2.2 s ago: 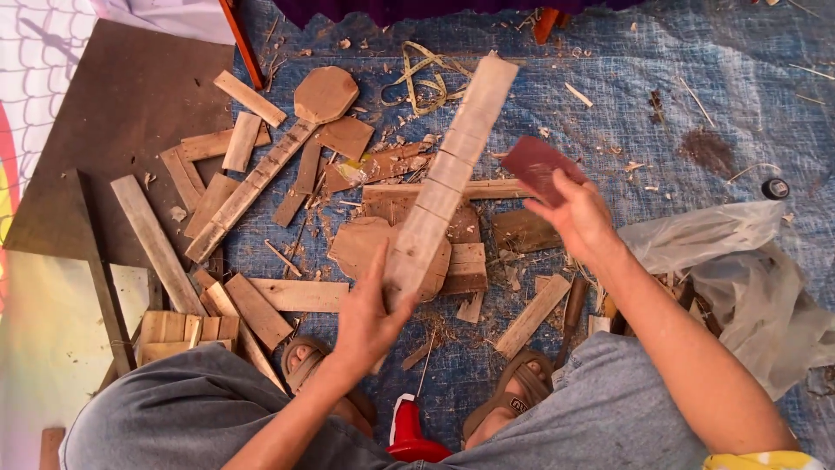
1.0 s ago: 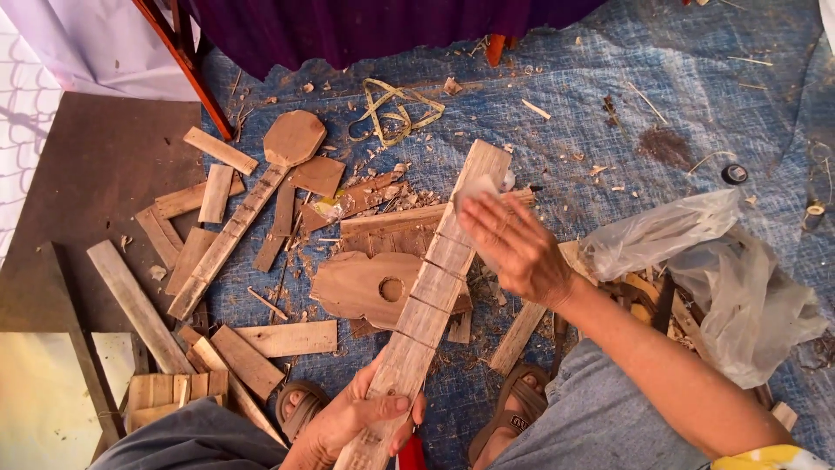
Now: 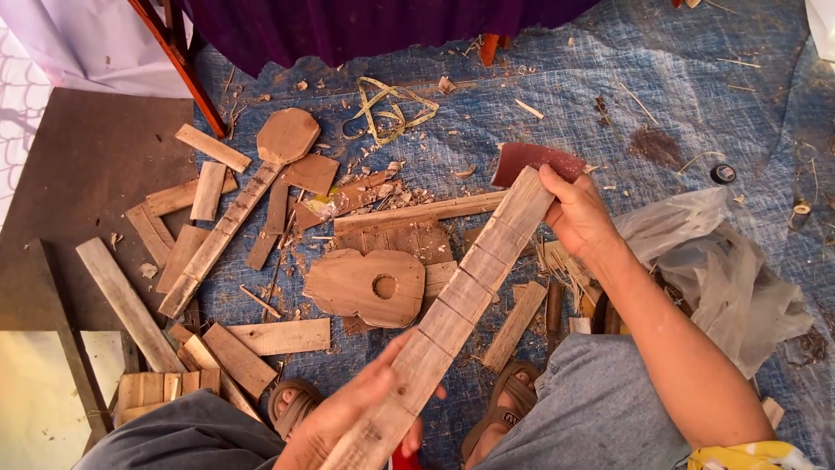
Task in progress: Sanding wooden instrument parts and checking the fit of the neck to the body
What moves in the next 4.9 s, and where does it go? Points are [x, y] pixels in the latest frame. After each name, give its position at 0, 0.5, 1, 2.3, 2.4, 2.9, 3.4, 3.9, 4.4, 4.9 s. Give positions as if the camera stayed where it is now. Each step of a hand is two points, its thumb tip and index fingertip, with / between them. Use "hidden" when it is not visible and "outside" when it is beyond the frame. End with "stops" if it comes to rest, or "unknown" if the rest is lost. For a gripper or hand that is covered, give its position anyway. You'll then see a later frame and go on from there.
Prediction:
long wooden neck with fret grooves: [425, 352] [257, 260] [285, 272] [190, 296] [186, 316] [185, 239] [138, 285] [169, 278] [195, 267] [230, 250]
dark red sandpaper piece: [538, 164] [489, 216] [450, 239] [485, 235] [484, 238] [460, 259] [470, 295] [461, 306] [458, 307] [454, 309]
left hand: [389, 364]/[429, 335] [280, 271]/[276, 218] [223, 285]/[287, 222] [203, 293]/[219, 271] [181, 308]/[198, 286] [149, 235]/[181, 234] [105, 281]/[137, 278] [141, 277]/[161, 276] [163, 267]/[187, 265] [248, 247]/[272, 239]
right hand: [547, 169]/[535, 170] [486, 223]/[486, 214] [476, 244]/[454, 232] [488, 226]/[488, 232] [487, 234]/[493, 240] [448, 250]/[444, 262] [470, 274]/[464, 276] [436, 280]/[453, 279] stops

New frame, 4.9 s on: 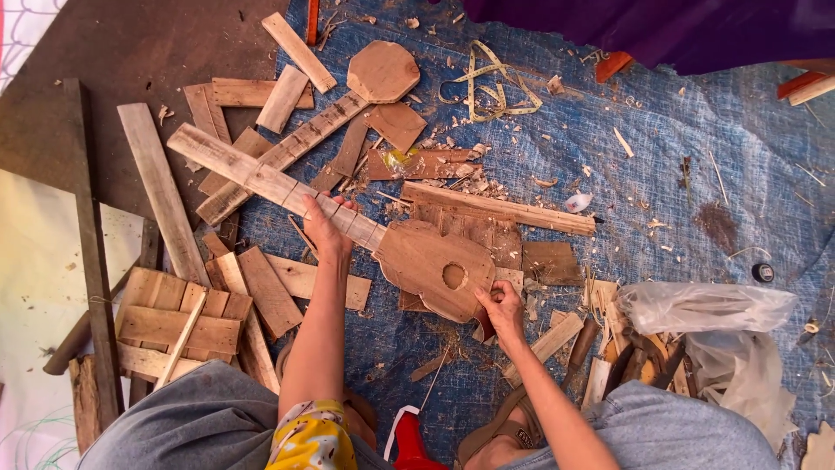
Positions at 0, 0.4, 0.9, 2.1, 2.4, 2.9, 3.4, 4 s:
long wooden neck with fret grooves: [280, 189] [287, 176] [280, 188] [294, 182] [292, 175] [382, 141] [259, 225] [235, 238]
dark red sandpaper piece: [487, 322] [484, 321] [482, 322] [483, 322] [497, 323] [510, 319] [517, 330] [516, 330]
guitar-shaped wooden body with sound hole: [436, 269] [435, 268] [437, 270] [443, 270] [450, 276] [493, 290] [510, 303] [505, 305]
left hand: [302, 193]/[326, 192] [340, 198]/[350, 197] [374, 224]/[376, 219] [389, 232]/[380, 225] [400, 234]/[392, 229] [468, 297]/[466, 257] [466, 284]/[470, 261] [449, 278]/[464, 261]
right hand: [475, 289]/[486, 290] [473, 289]/[485, 291] [472, 289]/[485, 290] [476, 290]/[487, 291] [485, 284]/[491, 289] [505, 286]/[511, 277] [518, 289]/[520, 276] [520, 287]/[522, 270]

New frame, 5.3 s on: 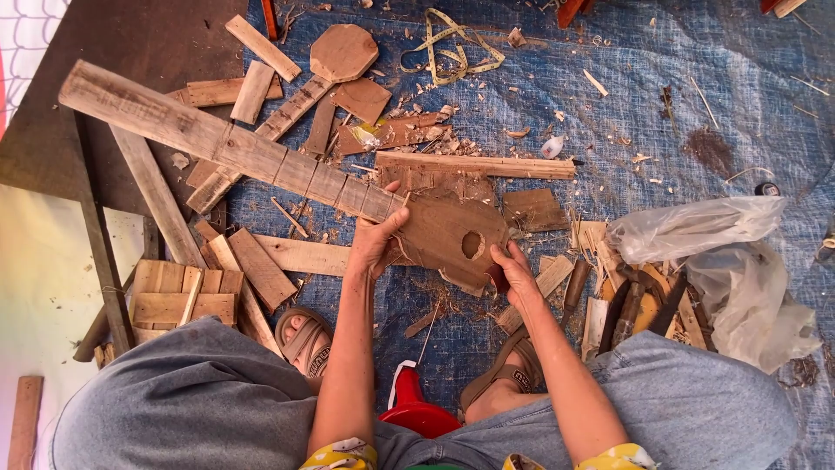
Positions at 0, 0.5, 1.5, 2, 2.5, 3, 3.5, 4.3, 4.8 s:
long wooden neck with fret grooves: [261, 157] [271, 193] [278, 331] [265, 239] [281, 192] [297, 180] [301, 191] stops
dark red sandpaper piece: [500, 278] [513, 284] [551, 274] [533, 272] [508, 278] [511, 276] [507, 275] stops
guitar-shaped wooden body with sound hole: [451, 239] [476, 239] [527, 236] [493, 226] [453, 246] stops
left hand: [408, 206]/[397, 182] [444, 241]/[436, 206] [460, 288]/[478, 270] [435, 246]/[439, 227] [404, 224]/[389, 211] [374, 218]/[373, 218] [379, 223]/[376, 230] [381, 222]/[375, 229] [373, 217]/[356, 225]
right hand: [491, 243]/[494, 238] [508, 242]/[516, 229] [544, 229]/[564, 210] [532, 230]/[542, 216] [491, 246]/[499, 243] stops

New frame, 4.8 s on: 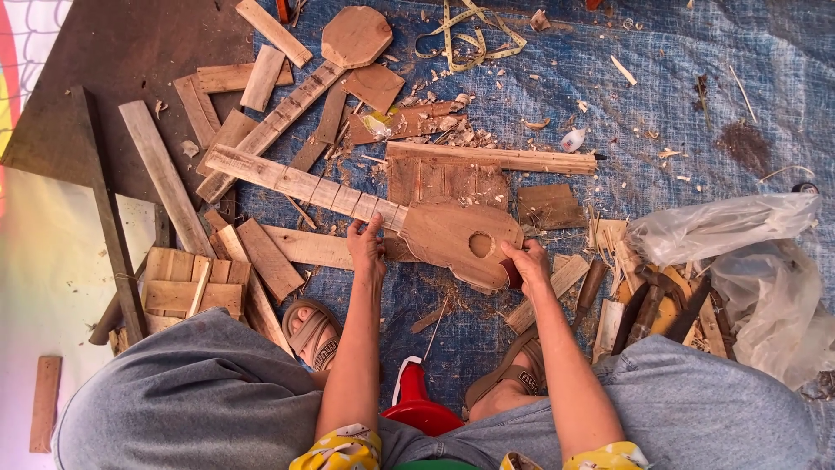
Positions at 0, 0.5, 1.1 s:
left hand: [380, 211]/[363, 219] [402, 221]/[376, 227] [400, 222]/[377, 226]

